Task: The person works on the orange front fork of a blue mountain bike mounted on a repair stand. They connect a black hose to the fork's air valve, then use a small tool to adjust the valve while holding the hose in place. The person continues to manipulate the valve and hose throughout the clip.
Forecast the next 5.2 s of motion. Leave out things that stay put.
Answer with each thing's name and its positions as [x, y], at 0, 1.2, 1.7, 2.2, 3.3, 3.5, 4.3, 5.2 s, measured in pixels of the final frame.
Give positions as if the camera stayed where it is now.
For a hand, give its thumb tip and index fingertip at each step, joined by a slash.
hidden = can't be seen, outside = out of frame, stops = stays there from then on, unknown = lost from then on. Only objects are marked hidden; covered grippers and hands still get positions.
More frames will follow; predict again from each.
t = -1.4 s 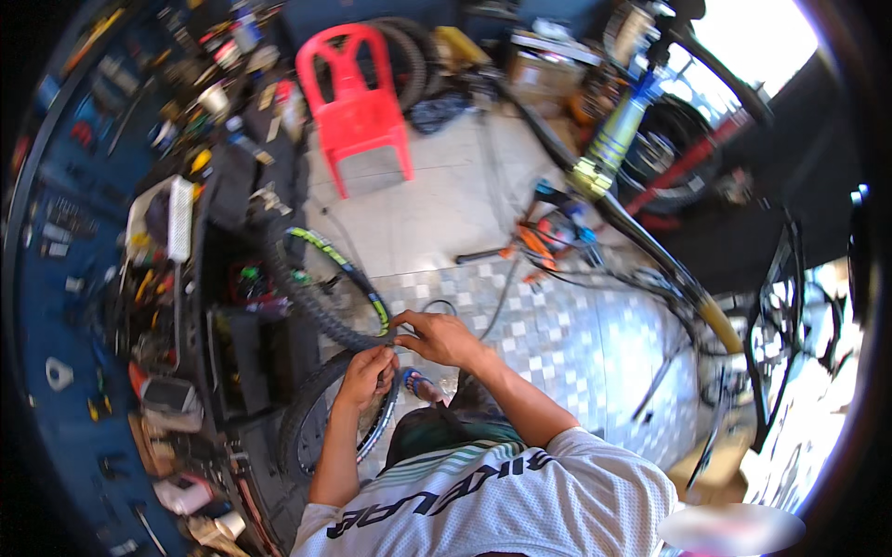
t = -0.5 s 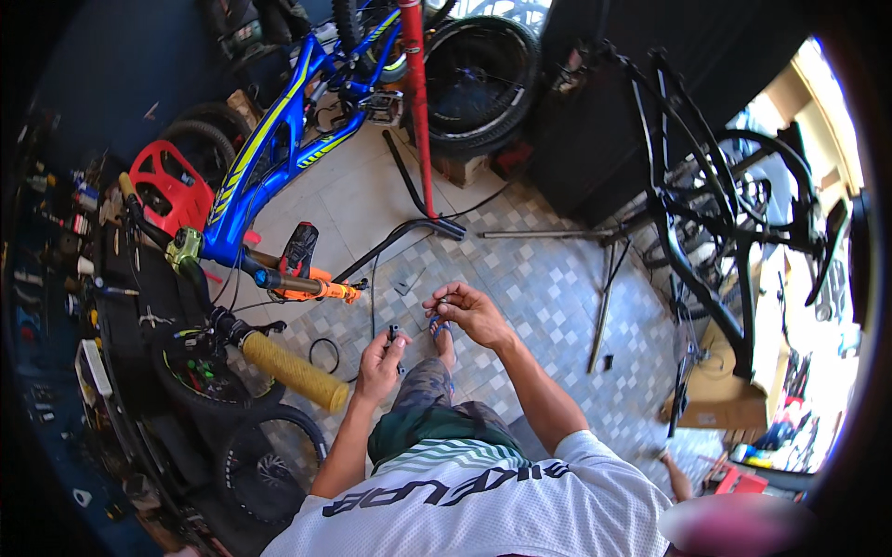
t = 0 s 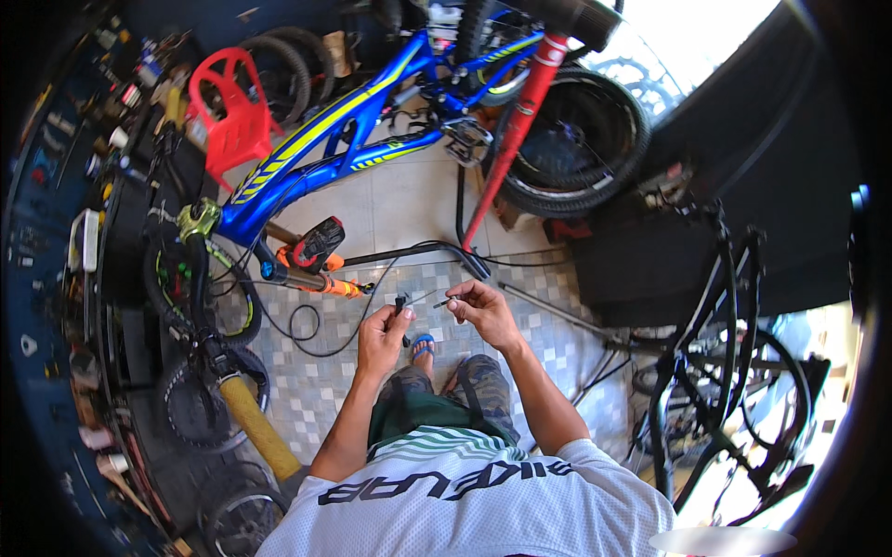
black brake caliper with hose: [368, 288] [368, 288] [368, 288] [368, 288] [366, 291] [366, 290] [380, 279] [381, 271]
small black mounting bracket: [401, 312] [382, 326] [370, 320] [372, 319] [370, 308] [370, 309] [363, 308] [386, 332]
small metal bolt: [442, 304] [399, 308] [393, 277] [376, 277] [355, 289] [358, 288] [370, 286] [374, 277]
left hand: [408, 311]/[410, 320] [383, 323]/[391, 334] [374, 320]/[375, 331] [376, 315]/[376, 323] [365, 303]/[375, 307] [363, 304]/[373, 308] [359, 306]/[369, 303] [387, 327]/[389, 324]
right hand: [449, 304]/[448, 295] [402, 303]/[402, 302] [395, 275]/[391, 273] [380, 274]/[378, 272] [358, 291]/[354, 286] [363, 297]/[357, 283] [373, 285]/[371, 275] [380, 276]/[374, 265]

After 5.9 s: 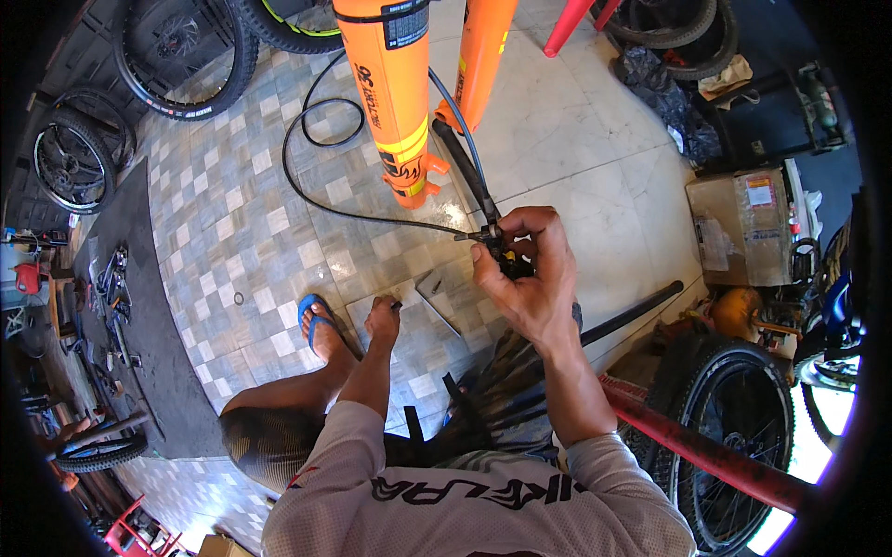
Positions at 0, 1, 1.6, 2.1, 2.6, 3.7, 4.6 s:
black brake caliper with hose: [505, 253] [476, 236] [472, 237] [463, 249] [479, 245] [461, 191] [463, 184]
small black mounting bracket: [394, 306] [388, 244] [383, 240] [409, 234] [424, 239] hidden hidden
small metal bolt: [468, 237] [454, 233] [445, 232] [447, 226] [448, 218] hidden hidden
left hand: [400, 308]/[394, 300] [432, 234]/[422, 216] [424, 235]/[421, 221] [444, 240]/[437, 220] [418, 222]/[418, 209] [440, 216]/[431, 180] [458, 207]/[439, 175]
right hand: [479, 254]/[507, 225] [466, 247]/[498, 224] [453, 252]/[487, 226] [471, 224]/[458, 205] [484, 225]/[467, 210] [465, 212]/[475, 159] [472, 200]/[478, 152]

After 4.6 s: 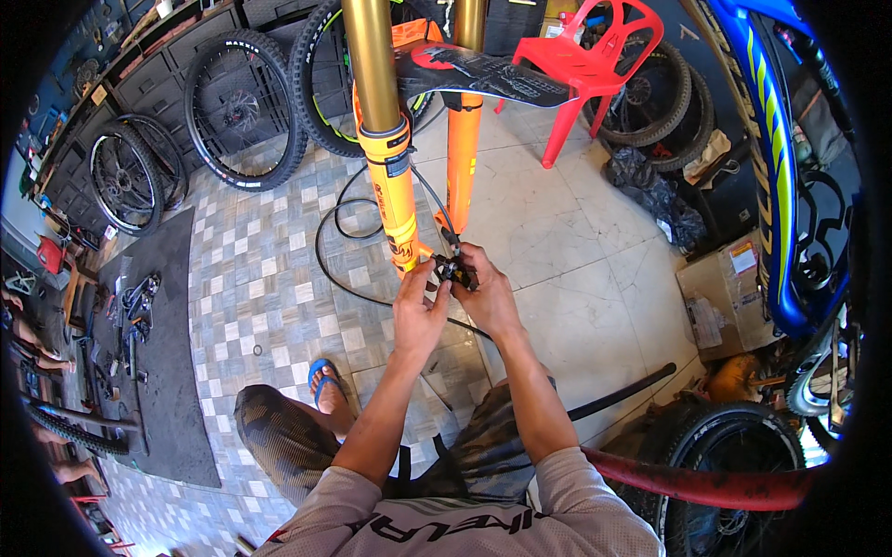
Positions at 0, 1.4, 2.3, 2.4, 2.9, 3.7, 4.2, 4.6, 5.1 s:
right hand: [457, 282]/[462, 246] [440, 280]/[447, 243] [443, 284]/[453, 248] [446, 283]/[455, 248] [446, 281]/[457, 248] [452, 283]/[463, 252] [451, 275]/[460, 271] stops

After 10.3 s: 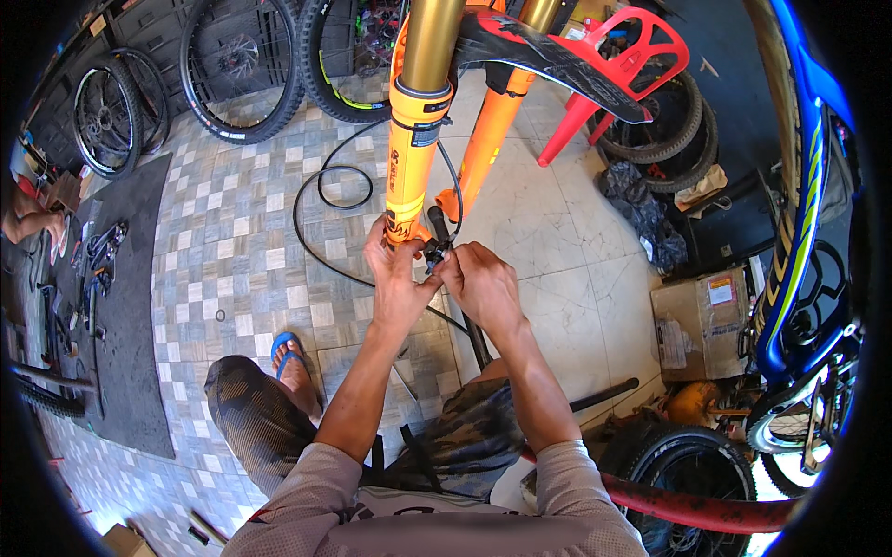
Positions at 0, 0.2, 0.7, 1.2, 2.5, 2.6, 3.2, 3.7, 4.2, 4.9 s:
black brake caliper with hose: [436, 253] [435, 254] [438, 258] [437, 269] [413, 278] [413, 283] [405, 279] [430, 268] [443, 262] [439, 260]
L-shaped hex key: [406, 384] [406, 384] [406, 384] [406, 384] hidden hidden [406, 374] [514, 283] [514, 270] [513, 247]
left hand: [435, 265]/[423, 244] [435, 266]/[421, 245] [437, 268]/[425, 244] [445, 280]/[429, 262] [416, 284]/[403, 261] [418, 287]/[403, 264] [414, 286]/[399, 268] [434, 269]/[423, 256] [446, 269]/[432, 249] [443, 266]/[424, 246]
right hand: [448, 262]/[459, 262] [449, 262]/[461, 265] [450, 267]/[460, 262] [457, 271]/[460, 265] [389, 359]/[396, 360] [391, 365]/[394, 365] [393, 350]/[396, 344] [485, 306]/[482, 291] [444, 283]/[456, 253] [470, 238]/[470, 225]

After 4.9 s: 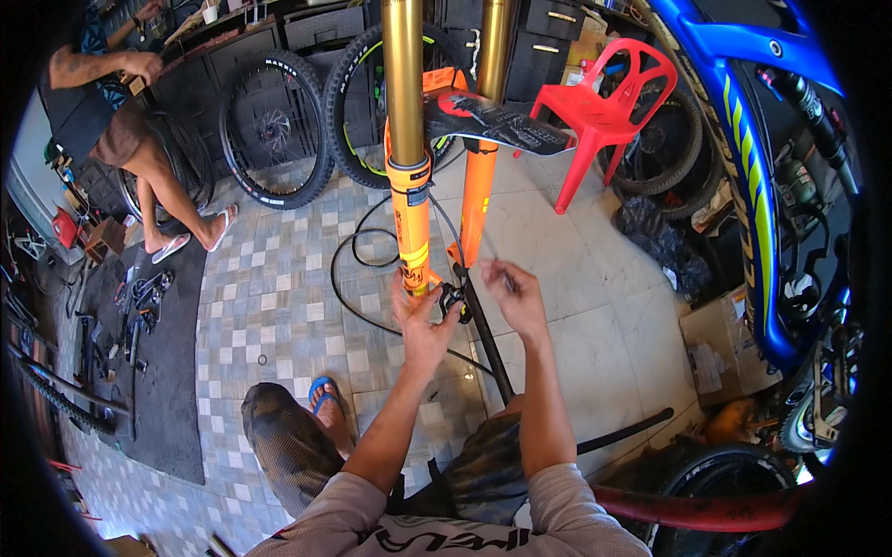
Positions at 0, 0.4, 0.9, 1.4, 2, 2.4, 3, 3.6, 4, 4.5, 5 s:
L-shaped hex key: [507, 281] [482, 214] [483, 208] [491, 212] [487, 223] [497, 259] [486, 262] [479, 257] [471, 257] [479, 261] [463, 271]
right hand: [477, 281]/[478, 270] [440, 220]/[451, 250] [443, 230]/[451, 261] [449, 239]/[455, 266] [455, 245]/[460, 274] [456, 294]/[472, 288] [468, 302]/[470, 292] [460, 304]/[463, 290] [452, 308]/[457, 288] [455, 308]/[473, 297] [454, 309]/[465, 308]

